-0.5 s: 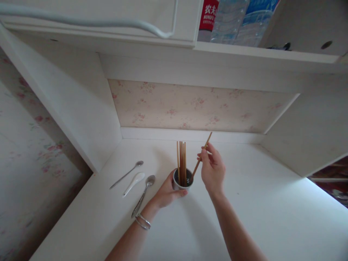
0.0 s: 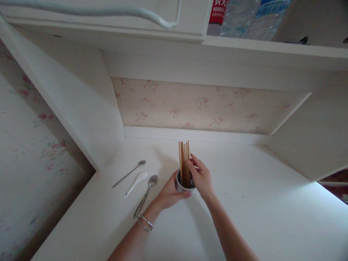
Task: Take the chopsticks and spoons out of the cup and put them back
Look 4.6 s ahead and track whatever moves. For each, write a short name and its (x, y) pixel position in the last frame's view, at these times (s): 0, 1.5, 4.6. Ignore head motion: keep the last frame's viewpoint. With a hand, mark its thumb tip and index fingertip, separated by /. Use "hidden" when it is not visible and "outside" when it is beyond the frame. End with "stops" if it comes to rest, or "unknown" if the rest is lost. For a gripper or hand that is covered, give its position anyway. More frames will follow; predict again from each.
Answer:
long thin metal spoon: (129, 173) (129, 173) (187, 171)
shorter metal spoon: (146, 195) (154, 184) (179, 170)
left hand: (193, 196)/(188, 169) (154, 186)/(153, 190) (189, 187)/(186, 172)
right hand: (190, 162)/(189, 155) (184, 192)/(189, 172) (190, 170)/(196, 172)

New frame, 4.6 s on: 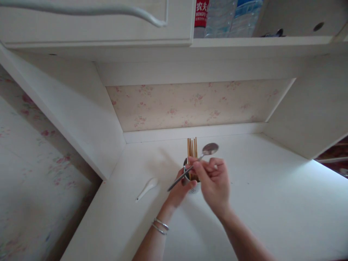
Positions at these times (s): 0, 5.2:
left hand: (197, 181)/(192, 168) (176, 176)/(177, 178)

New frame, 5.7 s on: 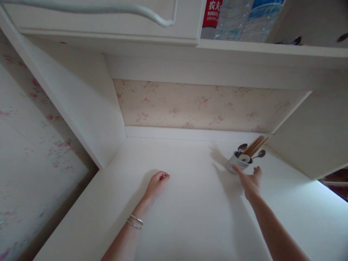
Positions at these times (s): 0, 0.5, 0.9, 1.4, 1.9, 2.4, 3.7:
left hand: (169, 175)/(169, 177) (171, 176)/(171, 183) (173, 178)/(173, 185) stops
right hand: (231, 166)/(254, 164) (174, 177)/(170, 182) (174, 178)/(171, 185) (175, 177)/(171, 186) (175, 177)/(172, 186) (174, 178)/(174, 189) (174, 179)/(174, 189)

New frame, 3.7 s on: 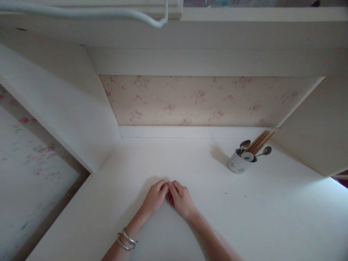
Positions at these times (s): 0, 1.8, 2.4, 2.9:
perforated metal cup: (240, 162) hidden (157, 208) (160, 226)
bunch of wooden chopsticks: (258, 144) hidden (142, 175) (136, 181)
white ceramic spoon: (247, 157) hidden (152, 176) (148, 184)
left hand: (168, 183)/(168, 192) (168, 180)/(168, 177) (144, 167)/(163, 170) (143, 167)/(150, 170)

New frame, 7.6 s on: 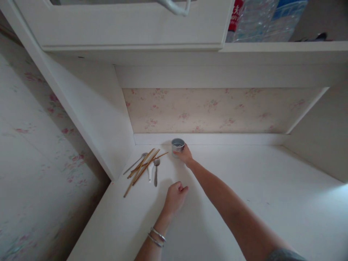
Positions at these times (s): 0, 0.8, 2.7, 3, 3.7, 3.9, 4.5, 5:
bunch of wooden chopsticks: (141, 167) (141, 167) (141, 167) (144, 170) (151, 174) (151, 180) (147, 177) (144, 186)
long thin metal spoon: (135, 164) (135, 164) (135, 164) (137, 167) (143, 176) (142, 184) (137, 183) (137, 184)
shorter metal spoon: (156, 172) (156, 172) (156, 172) (156, 172) (162, 190) (163, 200) (160, 194) (161, 193)
white ceramic spoon: (150, 170) (150, 170) (150, 170) (150, 170) (157, 195) (158, 206) (154, 202) (157, 200)
left hand: (186, 187)/(181, 193) (189, 188)/(182, 193) (179, 177)/(173, 182) unknown
right hand: (174, 153)/(182, 143) (195, 208)/(193, 211) stops

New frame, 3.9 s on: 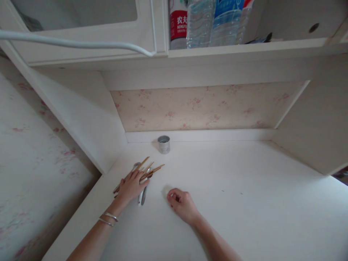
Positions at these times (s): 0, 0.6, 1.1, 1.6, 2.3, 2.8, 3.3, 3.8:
perforated metal cup: (164, 144) (164, 144) (164, 144) (164, 144) (171, 154) (178, 164) (179, 177) (178, 177)
bunch of wooden chopsticks: (139, 174) (135, 171) (128, 178) (124, 180) (124, 180) (124, 180) (124, 180) (130, 172)
white ceramic spoon: (140, 196) (137, 192) (137, 189) stops
left hand: (147, 180)/(145, 173) (143, 176)/(139, 167) (146, 175)/(145, 168) (168, 184)/(167, 191) (167, 185)/(163, 193) (168, 187)/(164, 195) (166, 193)/(165, 199) (137, 176)/(138, 177)
right hand: (169, 196)/(167, 200) (169, 195)/(167, 199) (169, 195)/(168, 199) (170, 185)/(170, 187) unknown

